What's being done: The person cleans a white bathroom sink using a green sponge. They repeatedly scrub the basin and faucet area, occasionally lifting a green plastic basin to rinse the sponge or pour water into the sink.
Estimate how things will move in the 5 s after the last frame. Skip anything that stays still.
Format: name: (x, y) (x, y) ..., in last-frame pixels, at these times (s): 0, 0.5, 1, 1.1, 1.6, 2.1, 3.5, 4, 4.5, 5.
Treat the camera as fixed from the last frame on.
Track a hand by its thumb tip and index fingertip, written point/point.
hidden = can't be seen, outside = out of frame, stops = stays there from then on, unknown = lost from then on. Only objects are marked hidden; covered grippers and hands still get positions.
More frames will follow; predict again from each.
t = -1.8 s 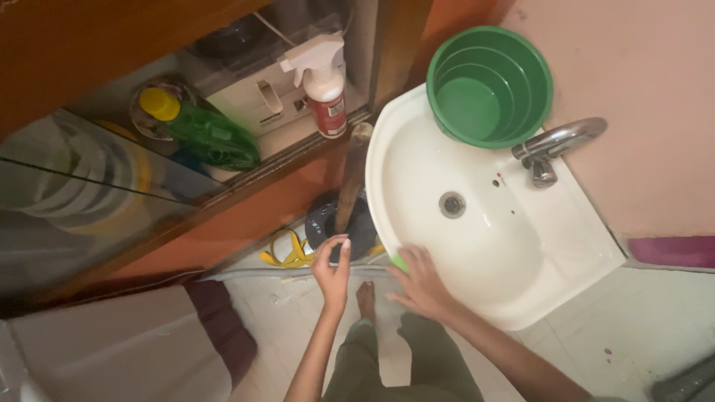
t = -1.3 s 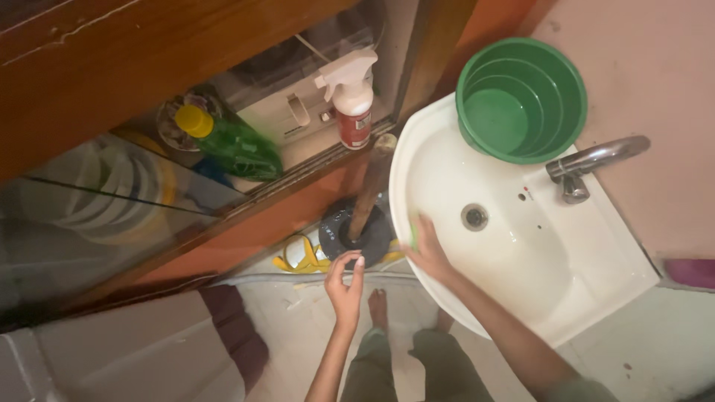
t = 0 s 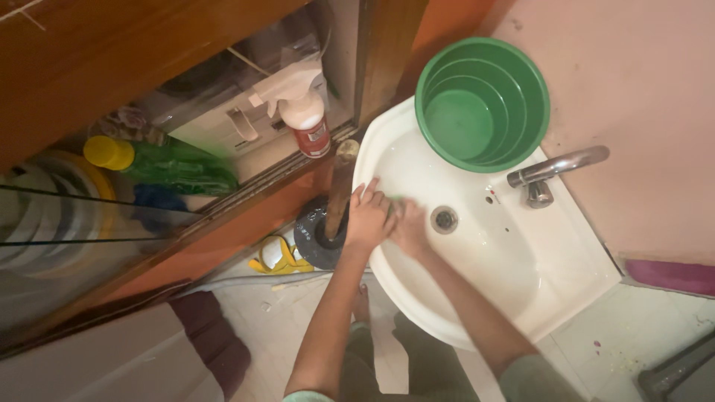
green sponge: (399, 203) (396, 249) (436, 273) (431, 292) (428, 261) (425, 234) (406, 272) (400, 266) (444, 278) (441, 298)
left hand: (396, 217)/(386, 209) (400, 218)/(385, 206) (396, 217)/(385, 204) (396, 217)/(386, 205) (396, 217)/(387, 204) (396, 213)/(386, 203) (396, 212)/(386, 206) (407, 205)/(385, 198) (420, 172)/(380, 155) (438, 160)/(438, 156)
right hand: (388, 229)/(397, 206) (398, 270)/(400, 242) (429, 291)/(436, 266) (437, 310)/(432, 289) (463, 214)/(456, 199) (420, 265)/(424, 238) (403, 290)/(403, 262) (398, 286)/(403, 254) (443, 298)/(440, 271) (453, 310)/(444, 292)

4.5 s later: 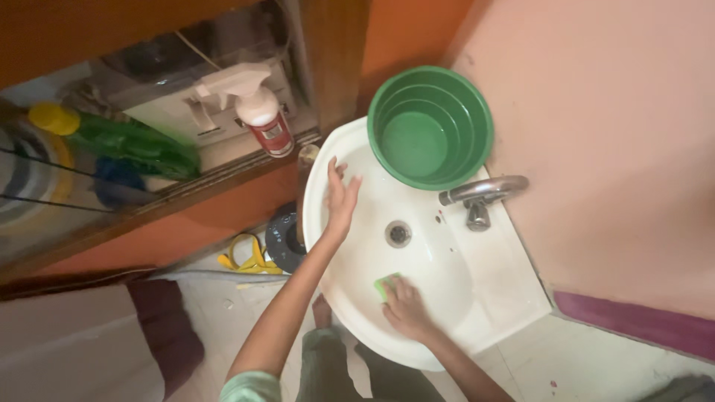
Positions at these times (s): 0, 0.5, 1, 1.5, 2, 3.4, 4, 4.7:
green sponge: (388, 287) (380, 305) (452, 159) (380, 133) hidden (356, 207) (385, 185) (410, 285)
green plastic basin: (430, 128) (428, 133) (292, 226) (299, 230) (268, 229) (243, 238) (237, 243) (281, 237)
left hand: (365, 180)/(334, 160) (393, 173)/(397, 171) (314, 293)/(303, 280) (292, 296)/(298, 286) (274, 289)/(286, 272) (262, 293)/(271, 280) (256, 297)/(269, 277) (281, 289)/(289, 279)
right hand: (383, 307)/(385, 280) (390, 318)/(384, 300) (434, 174)/(450, 157) (367, 164)/(378, 133) (321, 228)/(324, 192) (345, 224)/(357, 197) (383, 212)/(382, 181) (405, 300)/(410, 291)

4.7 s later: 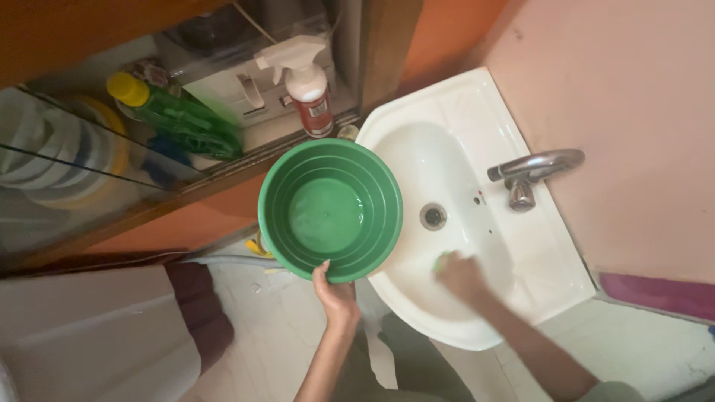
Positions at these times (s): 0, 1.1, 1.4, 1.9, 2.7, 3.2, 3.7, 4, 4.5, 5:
green sponge: (442, 264) hidden hidden hidden (454, 252) (403, 268) (405, 206) (432, 261) (416, 97) (387, 138)
green plastic basin: (331, 210) (335, 215) (333, 216) (339, 215) (333, 216) (315, 214) (313, 216) (311, 216) (215, 249) (220, 239)
left hand: (322, 265)/(329, 256) (329, 270)/(337, 259) (329, 270)/(334, 259) (333, 272)/(341, 257) (323, 272)/(333, 260) (309, 269)/(316, 258) (305, 271)/(315, 259) (302, 271)/(309, 262) (261, 291)/(266, 270) (261, 277)/(269, 257)
right hand: (438, 278)/(442, 270) (446, 257)/(451, 253) (400, 276)/(401, 269) (393, 257)/(392, 265) (438, 263)/(454, 234) (402, 278)/(405, 267) (388, 226)/(394, 206) (410, 285)/(416, 263) (384, 137)/(402, 100) (354, 182)/(370, 142)

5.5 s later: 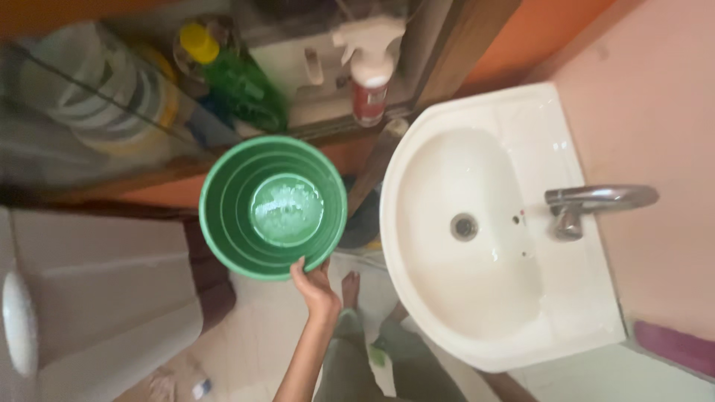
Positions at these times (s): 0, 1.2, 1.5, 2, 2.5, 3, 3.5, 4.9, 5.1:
green sponge: (378, 356) (378, 356) (378, 356) (378, 356) (401, 368) (396, 315) (414, 313) (498, 250) (516, 245)
green plastic basin: (274, 208) (287, 304) (291, 326) (283, 345) (299, 334) (294, 336) (284, 356) (449, 223) (464, 202)
left hand: (299, 257)/(303, 243) (309, 361)/(312, 344) (309, 380)/(313, 365) outside/(306, 384) (320, 393)/(322, 371) (319, 382)/(318, 363) (312, 398)/(312, 380) (413, 271)/(414, 251) (431, 300)/(392, 261)
right hand: (411, 338)/(415, 320) (428, 306)/(442, 282) (439, 274)/(445, 242) (404, 367)/(390, 360) (424, 392)/(396, 379) (397, 353)/(403, 329) (435, 360)/(414, 338) (480, 259)/(491, 245) (494, 251)/(503, 235)

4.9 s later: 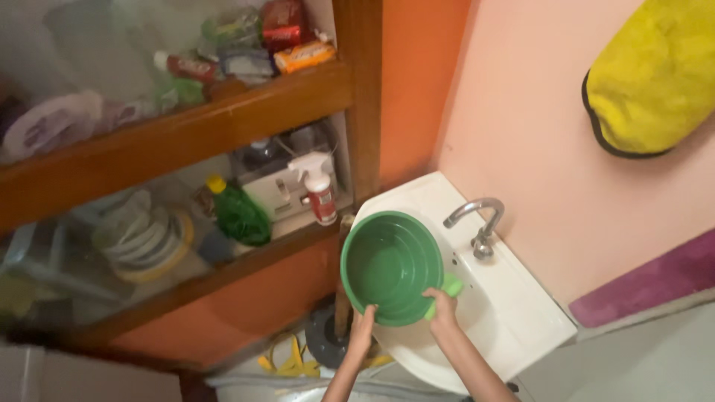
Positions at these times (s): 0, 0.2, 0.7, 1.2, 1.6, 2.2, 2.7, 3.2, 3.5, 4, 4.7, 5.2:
green sponge: (447, 291) (455, 279) (446, 266) (438, 249) (438, 247) (447, 262) (446, 257) (436, 197) (413, 202) (428, 190) (411, 314) hidden
green plastic basin: (392, 268) (399, 252) (386, 249) (380, 231) (382, 226) (391, 238) (388, 237) (313, 265) (320, 248) (300, 278) (299, 234) (305, 238)
left hand: (373, 304)/(374, 295) (374, 293)/(349, 285) (421, 223)/(400, 172) (433, 129)/(416, 71) (436, 115)/(420, 48) (372, 211)/(334, 181) (355, 268)/(359, 270) (309, 322)/(308, 317) (317, 297)/(303, 298) (284, 319)/(291, 315) (288, 281)/(299, 279) (291, 287)/(303, 282)
right hand: (425, 291)/(432, 281) (431, 280)/(435, 269) (422, 269)/(428, 253) (418, 251)/(422, 237) (418, 248)/(422, 240) (425, 264)/(430, 253) (426, 261)/(425, 255) (416, 206)/(447, 187) (407, 212)/(413, 199) (416, 196)/(427, 193) (400, 329)/(405, 303) (355, 298)/(369, 285)

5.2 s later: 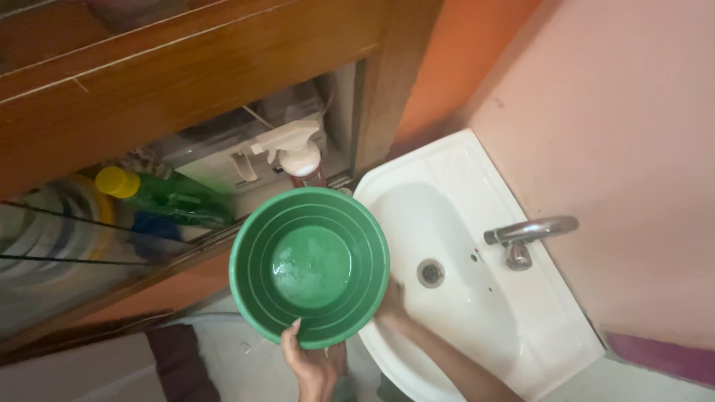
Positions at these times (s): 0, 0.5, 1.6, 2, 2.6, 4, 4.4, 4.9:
green sponge: hidden hidden (374, 321) (449, 311) (408, 324) (415, 321) (416, 336) (448, 311)
green plastic basin: (309, 268) (347, 262) (454, 154) stops
left hand: (293, 327)/(307, 310) (322, 315)/(331, 305) (420, 168)/(394, 168) (393, 253)/(359, 217) (390, 282)/(377, 265) stops
right hand: (365, 295)/(380, 273) (369, 325)/(383, 299) (375, 339)/(384, 312) (440, 328)/(446, 300) (398, 330)/(411, 321) (406, 321)/(418, 312) (411, 355)/(414, 341) (427, 329)/(439, 312)

